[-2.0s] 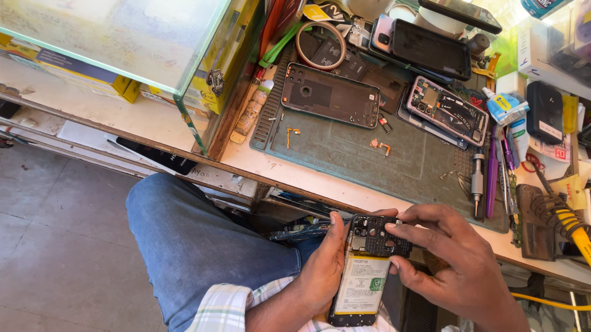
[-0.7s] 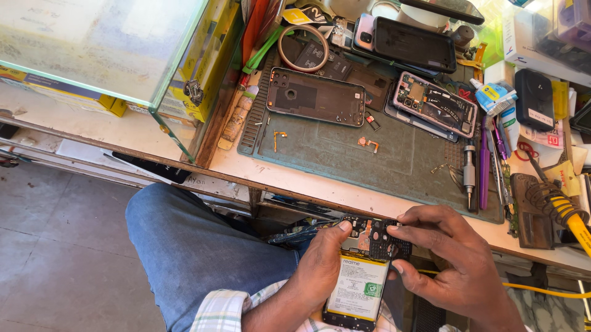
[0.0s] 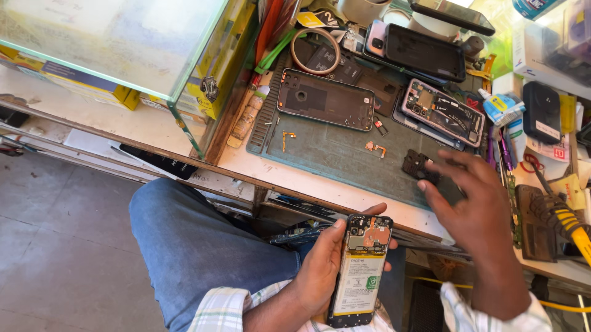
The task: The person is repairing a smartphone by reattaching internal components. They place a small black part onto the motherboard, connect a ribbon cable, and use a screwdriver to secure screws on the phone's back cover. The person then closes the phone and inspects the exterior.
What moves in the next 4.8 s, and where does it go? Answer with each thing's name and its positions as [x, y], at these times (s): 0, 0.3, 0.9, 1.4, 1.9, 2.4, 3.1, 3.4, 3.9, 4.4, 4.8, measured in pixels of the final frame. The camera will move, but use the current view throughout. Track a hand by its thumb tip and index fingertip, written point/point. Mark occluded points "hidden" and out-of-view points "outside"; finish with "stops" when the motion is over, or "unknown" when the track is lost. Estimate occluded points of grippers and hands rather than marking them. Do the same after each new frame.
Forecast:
black motherboard cover plate: [420, 167] [417, 165] [417, 165] [417, 165] [417, 165] [417, 165] [420, 167] [405, 205] [372, 232] stops
left hand: [338, 217]/[383, 208] [346, 219]/[389, 245] [348, 223]/[387, 247] [347, 224]/[384, 250] [345, 222]/[383, 246] [337, 214]/[381, 210] [331, 212]/[379, 212] [331, 214]/[382, 223] [335, 217]/[379, 231] [337, 217]/[380, 230] [337, 216]/[380, 216]
right hand: [424, 187]/[432, 165] [376, 234]/[381, 223] [368, 233]/[376, 221] [368, 230]/[372, 219] [368, 229]/[369, 216] [420, 193]/[425, 172] [422, 186]/[428, 155] [409, 230]/[406, 192] [383, 258]/[371, 220] [383, 263]/[371, 222] [385, 264]/[370, 223]

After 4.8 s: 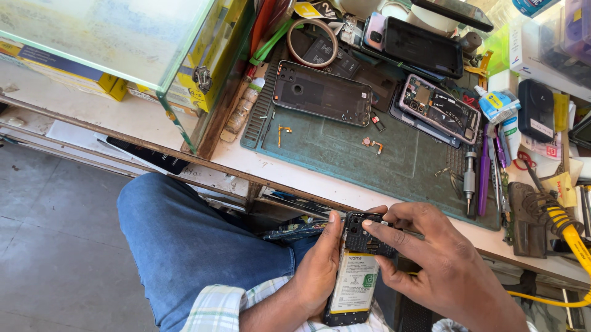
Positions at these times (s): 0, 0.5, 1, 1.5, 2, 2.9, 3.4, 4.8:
opened smartphone with exposed battery: [356, 269] [355, 271] [354, 273] [361, 276] [369, 283] [366, 275] [360, 272] [351, 264]
black motherboard cover plate: [368, 234] [367, 235] [361, 234] [374, 240] [384, 253] [377, 241] [372, 235] [360, 224]
left hand: [331, 215]/[375, 215] [345, 224]/[373, 230] [343, 225]/[370, 216] [352, 228]/[385, 245] [375, 255]/[387, 269] [384, 244]/[380, 263] [374, 239]/[387, 249] [356, 229]/[373, 230]
right hand: [381, 264]/[366, 223] [378, 264]/[362, 221] [370, 260]/[356, 225] [403, 238]/[389, 222] [403, 250]/[388, 238] [380, 225]/[372, 225] [387, 220]/[367, 211] [389, 232]/[373, 199]

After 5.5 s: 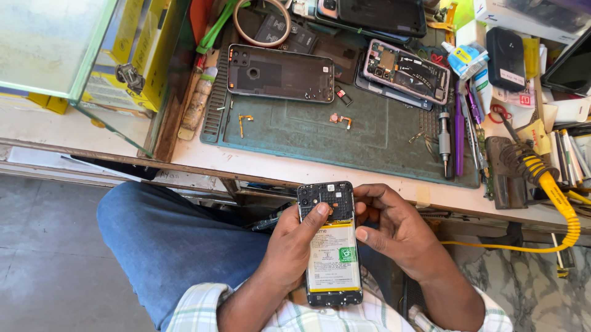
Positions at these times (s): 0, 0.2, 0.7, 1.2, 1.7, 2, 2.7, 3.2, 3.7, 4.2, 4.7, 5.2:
opened smartphone with exposed battery: [331, 244] [329, 244] [324, 238] [317, 237] [315, 236] [316, 235] [313, 234] [316, 248] [316, 249] [324, 255] stops
black motherboard cover plate: [326, 201] [324, 201] [314, 194] [306, 195] [304, 195] [303, 194] [300, 194] [309, 204] [312, 207] [322, 214] [322, 215] [327, 217]
left hand: [324, 205]/[345, 205] [321, 204]/[340, 204] [311, 200]/[334, 196] [302, 197]/[330, 193] [300, 197]/[325, 189] [299, 197]/[324, 188] [301, 199]/[322, 187] [309, 206]/[330, 198] [292, 202]/[325, 183] [288, 202]/[334, 186] [291, 203]/[337, 188] [294, 206]/[336, 190]
right hand: [359, 235]/[351, 198] [356, 238]/[350, 197] [355, 250]/[352, 206] [353, 268]/[344, 219] [357, 274]/[345, 262] [361, 270]/[346, 261] [354, 260]/[342, 258] [376, 131]/[376, 117] [350, 214]/[340, 185] [342, 235]/[333, 196] [337, 233]/[335, 200] [344, 239]/[336, 196]

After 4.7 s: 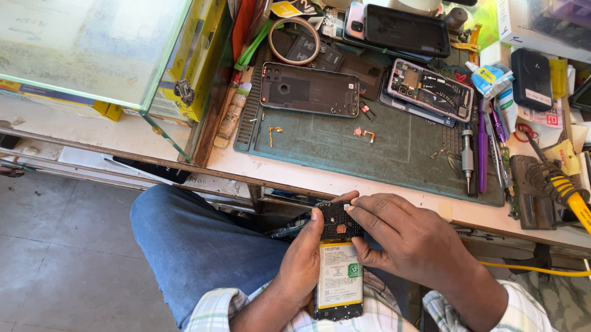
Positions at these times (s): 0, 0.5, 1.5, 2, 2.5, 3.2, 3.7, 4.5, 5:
black motherboard cover plate: [340, 221] [345, 223] [350, 223] [379, 200] [419, 158] stops
small sensor with copper ribbon cable: [365, 135] [365, 135] [365, 135] [365, 135] [365, 135] [361, 136] [369, 215] [359, 227] [359, 226]
left hand: [310, 209]/[354, 196] [313, 212]/[353, 199] [317, 208]/[361, 200] [308, 206]/[362, 211] [322, 211]/[356, 198] [317, 205]/[357, 198] [316, 203]/[353, 196] [342, 218]/[358, 215] [342, 216]/[357, 221]
right hand: [354, 239]/[353, 207] [360, 245]/[354, 203] [363, 249]/[362, 208] [389, 228]/[397, 190] [426, 178]/[433, 152] [367, 147]/[374, 138] [382, 221]/[377, 215] [371, 234]/[363, 222] [374, 232]/[367, 215]

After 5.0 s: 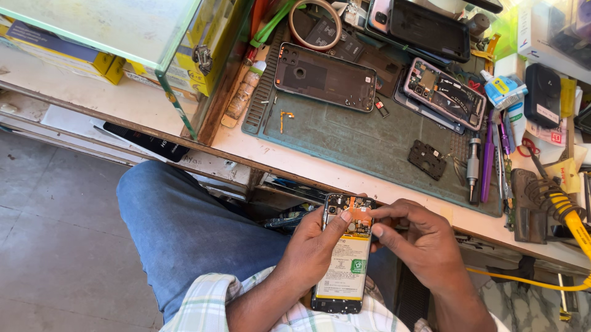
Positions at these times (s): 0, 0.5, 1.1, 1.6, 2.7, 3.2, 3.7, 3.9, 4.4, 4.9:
left hand: [347, 213]/[361, 219] [357, 226]/[366, 220] [360, 229]/[365, 221] [357, 225]/[367, 218] [360, 225]/[367, 224] [364, 231]/[371, 224] [363, 231]/[371, 226] [365, 230]/[371, 227] [368, 234]/[372, 231] [369, 237]/[372, 231]
right hand: [377, 232]/[371, 214] [375, 231]/[370, 220] [375, 231]/[373, 224] [381, 228]/[375, 226] [379, 237]/[385, 226] [375, 234]/[384, 206] stops

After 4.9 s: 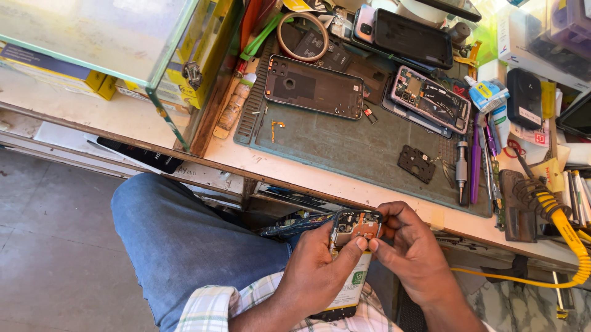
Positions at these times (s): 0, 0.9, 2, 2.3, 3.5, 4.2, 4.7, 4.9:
black motherboard cover plate: [416, 164] [416, 164] [413, 161] [417, 162] [356, 226] [354, 227] [356, 229] [361, 238]
left hand: [362, 242]/[365, 235] [342, 234]/[364, 233] [330, 229]/[361, 217] [327, 223]/[361, 214] [331, 218]/[363, 201] [340, 217]/[365, 201] [343, 225]/[365, 212] [348, 233]/[368, 209]
right hand: [371, 243]/[375, 213] [365, 217]/[353, 196] [417, 180]/[424, 144] [420, 182]/[425, 145] [365, 254]/[354, 215] [360, 254]/[351, 218] [382, 240]/[382, 208] [393, 241]/[383, 223]

